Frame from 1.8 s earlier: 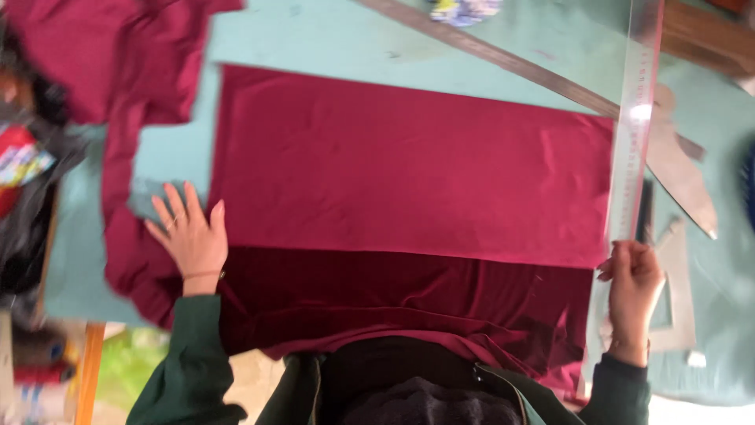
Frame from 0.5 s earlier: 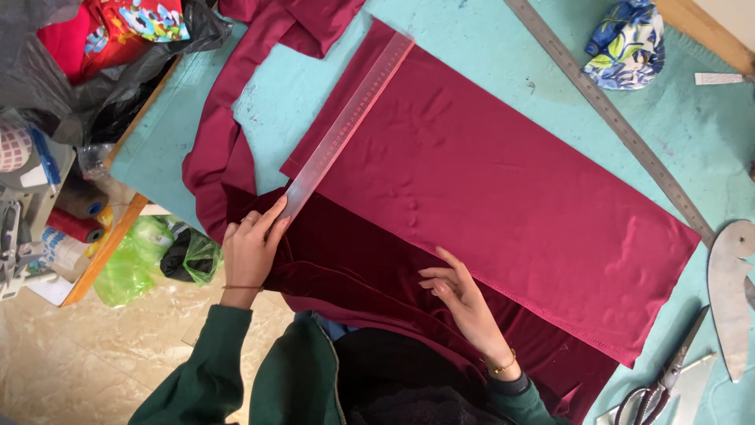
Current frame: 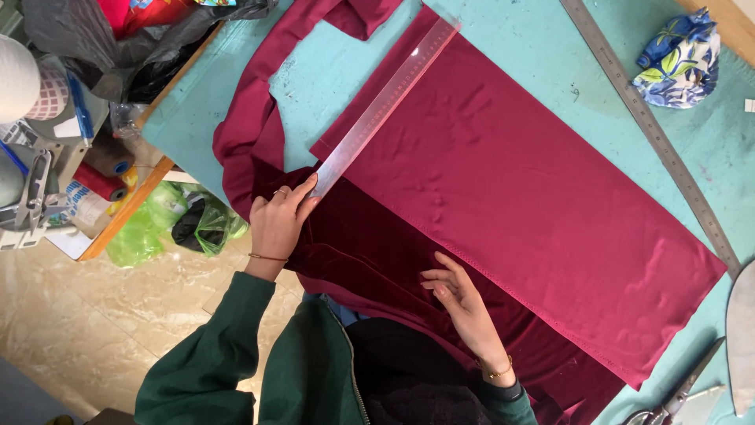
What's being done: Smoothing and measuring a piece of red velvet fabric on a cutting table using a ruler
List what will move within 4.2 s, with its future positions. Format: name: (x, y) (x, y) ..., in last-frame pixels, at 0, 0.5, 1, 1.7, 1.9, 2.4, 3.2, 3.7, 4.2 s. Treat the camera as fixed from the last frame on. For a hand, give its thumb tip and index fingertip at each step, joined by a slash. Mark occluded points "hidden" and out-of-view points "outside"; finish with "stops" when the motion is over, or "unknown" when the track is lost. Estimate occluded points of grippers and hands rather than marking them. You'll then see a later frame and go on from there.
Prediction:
clear plastic ruler: (377, 116) (372, 117) (368, 120) (369, 118) (369, 118) (370, 118) (369, 122) (367, 127) (342, 77)
left hand: (318, 198)/(313, 175) (308, 202)/(307, 180) (307, 205)/(304, 183) (309, 203)/(305, 180) (309, 203)/(305, 181) (310, 204)/(305, 181) (310, 203)/(306, 181) (313, 203)/(310, 181) (296, 172)/(283, 143)
right hand: (438, 286)/(436, 256) (434, 289)/(429, 261) (423, 293)/(417, 266) (418, 296)/(412, 269) (419, 296)/(412, 270) (418, 296)/(411, 271) (419, 296)/(411, 273) (421, 296)/(415, 274) (478, 295)/(477, 274)

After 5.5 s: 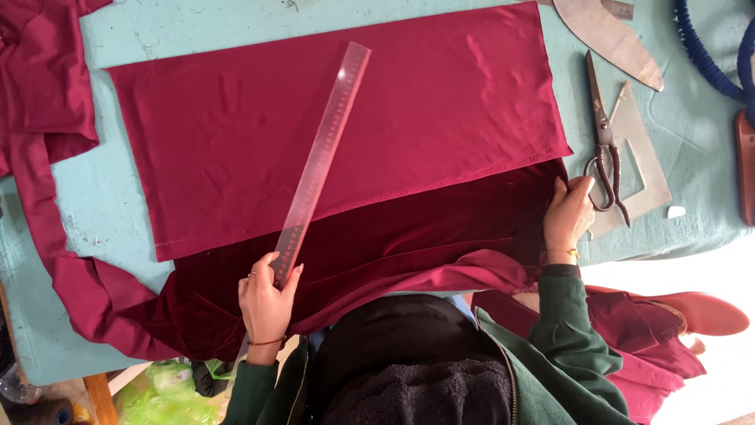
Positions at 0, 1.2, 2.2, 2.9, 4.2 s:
clear plastic ruler: (313, 183) (310, 183) (309, 190) (308, 191) (64, 161)
left hand: (300, 269)/(276, 255) (296, 275)/(271, 260) (296, 276)/(271, 260) (297, 277)/(274, 261) (99, 205)/(44, 202)
right hand: (560, 179)/(573, 184) (561, 124)/(551, 119) (530, 106)/(549, 80) (482, 91)/(489, 55) (490, 83)/(493, 49)

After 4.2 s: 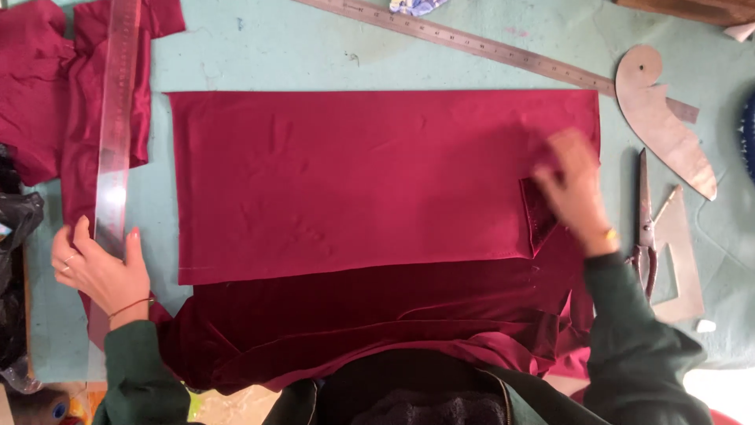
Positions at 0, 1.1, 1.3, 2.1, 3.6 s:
left hand: (135, 228)/(86, 220) (272, 238)/(242, 204) (263, 236)/(237, 204) (291, 113)/(277, 76) (188, 107)/(174, 94)
right hand: (537, 170)/(548, 139) (533, 214)/(554, 182) (558, 210)/(581, 182) (510, 126)/(522, 93) (583, 111)/(590, 104)

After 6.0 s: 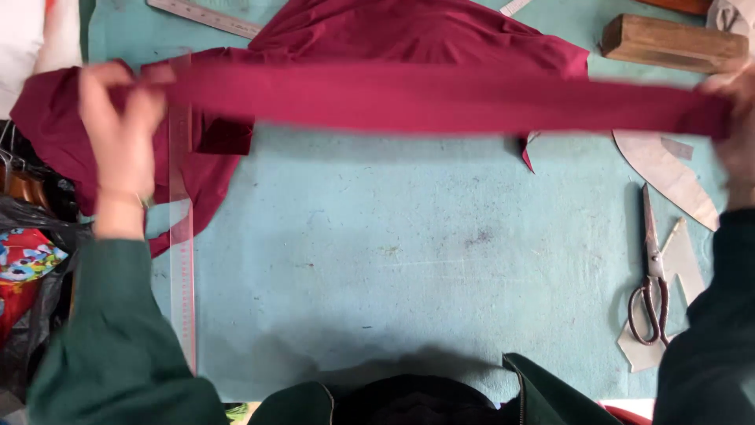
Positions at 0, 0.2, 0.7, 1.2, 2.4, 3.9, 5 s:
red velvet fabric: (413, 83) (419, 131) (415, 191) (413, 237) (410, 232) (415, 220) (403, 245)
left hand: (146, 94)/(128, 84) (196, 201)/(184, 199) (215, 301)/(209, 296) (215, 386)/(213, 376) (239, 218)/(228, 225) (254, 226)/(231, 217) (217, 362)/(210, 367)
right hand: (705, 98)/(709, 82) (651, 171)/(654, 157) (629, 271)/(627, 258) (635, 347)/(631, 330) (596, 303)/(616, 287) (606, 241)/(622, 228) (630, 348)/(643, 354)

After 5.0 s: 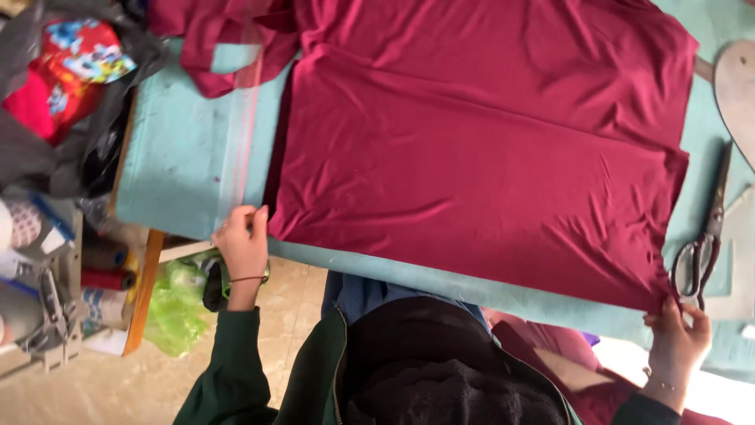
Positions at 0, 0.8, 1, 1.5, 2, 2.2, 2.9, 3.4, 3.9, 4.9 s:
red velvet fabric: (484, 130) (475, 126) (474, 119) (477, 109) (475, 104) (474, 100) (495, 86) (484, 107) (484, 86) (493, 105)
left hand: (266, 212)/(259, 216) (268, 213)/(255, 204) (375, 230)/(362, 193) (424, 216)/(423, 183) (398, 51)/(391, 36) (400, 38)/(391, 32) (433, 86)/(431, 47) (437, 141)/(442, 98) (429, 133)/(430, 90) (452, 186)/(466, 142)
right hand: (666, 298)/(678, 306) (656, 297)/(676, 297) (631, 245)/(644, 237) (505, 72)/(508, 57) (566, 68)/(562, 70) (582, 65)/(583, 64) (574, 94)/(587, 80) (668, 132)/(678, 130) (688, 121)/(690, 117) (560, 185)/(597, 159)

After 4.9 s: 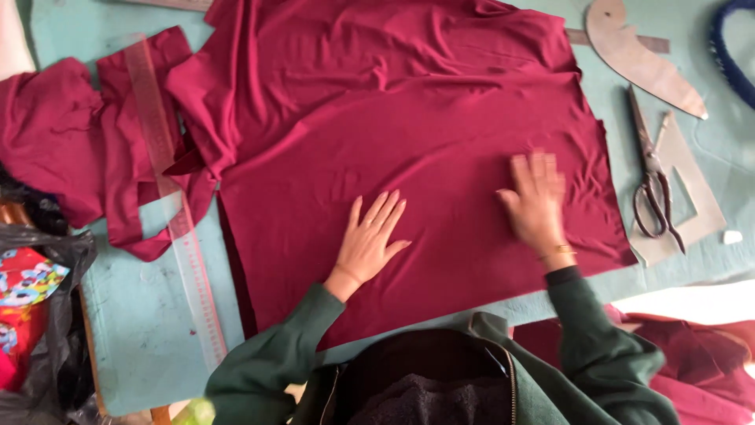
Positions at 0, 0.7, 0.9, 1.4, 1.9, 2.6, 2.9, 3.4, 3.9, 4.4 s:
red velvet fabric: (407, 159) (417, 151) (435, 155) (451, 149) (460, 150) (456, 149) (456, 149) (455, 148) (450, 150) (435, 157)
left hand: (406, 240)/(400, 197) (453, 206)/(437, 166) (526, 248)/(522, 204) (582, 260)/(579, 214) (584, 259)/(582, 213) (589, 266)/(585, 218) (591, 269)/(590, 220) (592, 273)/(598, 228) (602, 275)/(611, 232) (598, 239)/(599, 193)
right hand: (502, 193)/(521, 158) (631, 200)/(639, 186) (637, 227)/(639, 220) (617, 202)/(626, 202) (637, 198)/(643, 206) (622, 215)/(634, 222) (633, 212)/(640, 218) (633, 215)/(639, 218) (622, 160)/(622, 156) (592, 138)/(599, 139)

